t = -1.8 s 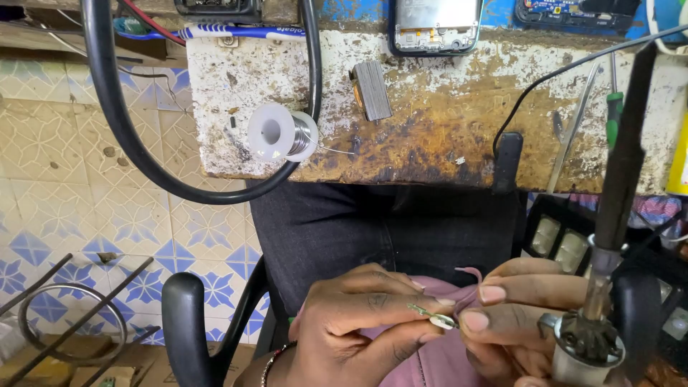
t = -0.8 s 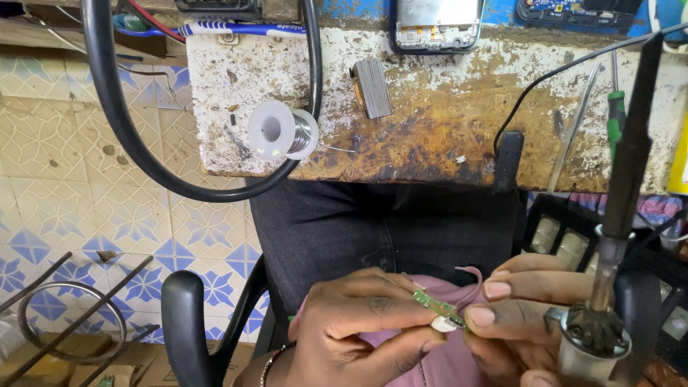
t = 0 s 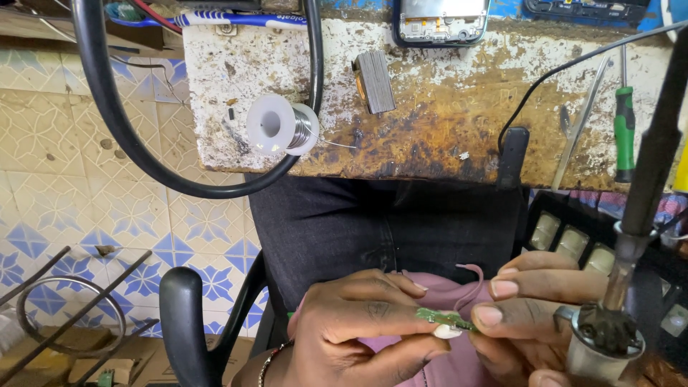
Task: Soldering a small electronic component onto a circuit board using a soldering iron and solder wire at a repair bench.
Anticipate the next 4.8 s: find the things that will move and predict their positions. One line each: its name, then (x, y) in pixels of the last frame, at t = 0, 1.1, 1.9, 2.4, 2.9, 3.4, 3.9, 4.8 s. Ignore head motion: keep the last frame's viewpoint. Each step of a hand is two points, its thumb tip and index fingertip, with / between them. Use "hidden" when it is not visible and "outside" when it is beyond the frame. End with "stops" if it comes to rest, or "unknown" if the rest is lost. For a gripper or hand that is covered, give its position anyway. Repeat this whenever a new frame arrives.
soldering iron: (608, 322) (548, 257) (415, 169) (607, 236) (531, 221) (515, 218) (569, 231) (543, 227)
small green circuit board with white plug: (445, 320) (396, 213) (370, 178) (382, 173) (382, 167) (382, 172) (374, 167) (362, 170)
left hand: (446, 349)/(438, 324) (390, 244)/(398, 225) (364, 199)/(372, 192) (375, 194)/(379, 188) (376, 187)/(376, 186) (376, 188)/(374, 187) (369, 187)/(370, 187) (355, 187)/(355, 189)
right hand: (498, 351)/(503, 343) (500, 308)/(503, 290) (406, 230)/(397, 203) (584, 240)/(571, 238) (577, 248)/(533, 236) (565, 247)/(548, 228) (535, 225)/(531, 224) (536, 230)/(531, 259)

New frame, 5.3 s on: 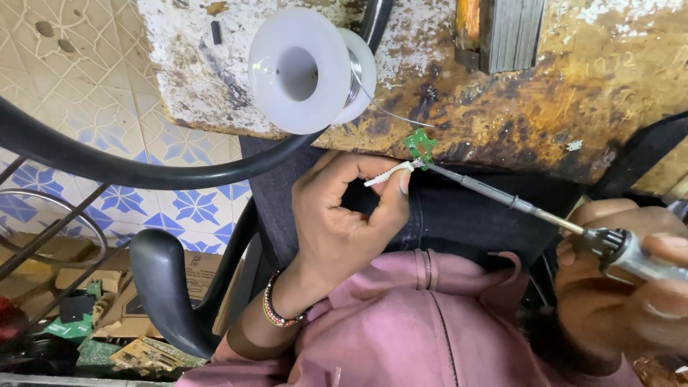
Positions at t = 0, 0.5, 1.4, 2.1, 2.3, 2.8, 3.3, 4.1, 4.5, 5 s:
soldering iron: (607, 243) (602, 239) (607, 236) (686, 263) outside outside outside outside outside outside
small green circuit board with white plug: (419, 151) (420, 150) (422, 148) (439, 129) (440, 103) (445, 121) (453, 120) stops
left hand: (399, 173)/(395, 178) (401, 173)/(395, 179) (402, 173)/(398, 178) (432, 184)/(419, 175) (433, 166)/(394, 193) (532, 316)/(547, 286) unknown
right hand: (660, 266)/(586, 253) (657, 260)/(583, 251) (654, 282)/(622, 244) outside/(614, 280) outside/(651, 297) outside outside outside outside outside

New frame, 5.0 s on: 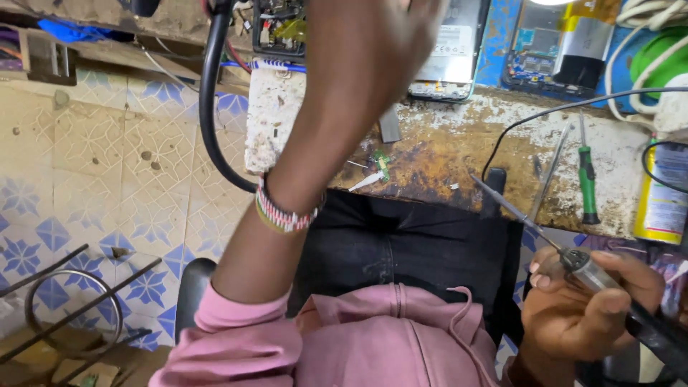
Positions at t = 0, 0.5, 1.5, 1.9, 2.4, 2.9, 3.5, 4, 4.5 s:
soldering iron: (574, 261) (520, 243) (488, 221) (487, 220) (492, 222) (509, 231) (496, 221) stops
thin yellow stick: hidden (348, 180) (362, 167) stops
left hand: (425, 21)/(426, 21) (340, 183)/(337, 183) (363, 166)/(358, 163) stops
right hand: (604, 281)/(589, 258) (550, 254)/(536, 251) (516, 228)/(516, 224) (515, 228)/(517, 218) (522, 227)/(505, 227) (542, 237)/(518, 238) (529, 233)/(516, 222) (525, 222)/(515, 222) (527, 223)/(511, 225)

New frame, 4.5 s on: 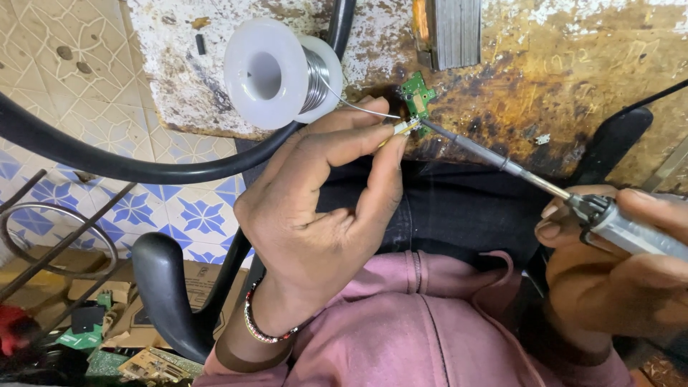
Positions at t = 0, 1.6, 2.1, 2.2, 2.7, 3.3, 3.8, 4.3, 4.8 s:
soldering iron: (591, 210) (649, 245) (669, 241) (666, 234) (627, 231) (595, 224) (596, 227) (595, 226) (602, 236)
small green circuit board with white plug: (417, 103) (424, 116) (424, 116) (424, 116) (408, 132) stops
right hand: (680, 243)/(610, 207) outside/(678, 234) outside outside/(685, 226) (608, 230)/(636, 223) (664, 272)/(608, 227) (648, 256)/(610, 222) (661, 273)/(625, 209) (598, 232)/(580, 250)

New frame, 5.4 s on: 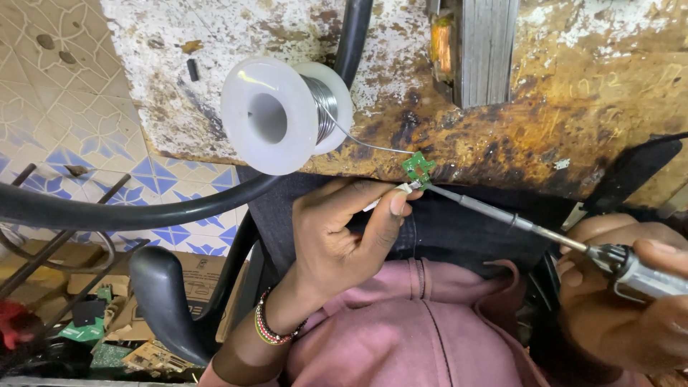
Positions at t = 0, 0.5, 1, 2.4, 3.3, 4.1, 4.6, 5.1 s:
soldering iron: (612, 259) (608, 257) (607, 258) (668, 271) (600, 261) stops
right hand: (680, 310)/(603, 264) (658, 287)/(622, 255) (687, 321)/(643, 247) (639, 253)/(619, 271) (656, 302)/(631, 262) (665, 303)/(635, 261) (662, 310)/(635, 266) (659, 302)/(634, 260)

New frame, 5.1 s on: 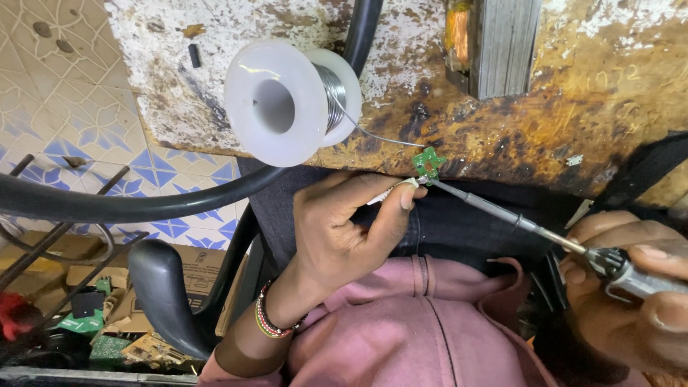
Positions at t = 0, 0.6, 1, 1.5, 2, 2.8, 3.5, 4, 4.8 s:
soldering iron: (608, 261) (610, 259) (612, 260) (611, 259) (610, 259) (665, 285) (674, 222) (628, 285) (622, 270)
small green circuit board with white plug: (428, 167) (427, 166) (428, 167) (427, 166) (427, 166) (421, 171) (416, 172) (408, 174) (412, 179)
left hand: (408, 188)/(420, 190) (407, 189)/(419, 190) (408, 188)/(420, 189) (407, 188)/(419, 191) (407, 188)/(419, 191) (404, 190)/(418, 189) (403, 201)/(417, 201) (401, 194)/(423, 185) (402, 194)/(410, 205)
right hand: (667, 302)/(641, 259) (675, 300)/(644, 255) (679, 305)/(643, 257) (680, 305)/(640, 255) (681, 304)/(642, 252) (634, 255)/(625, 302) (656, 306)/(611, 256) (660, 280)/(600, 301) (662, 263)/(599, 278)

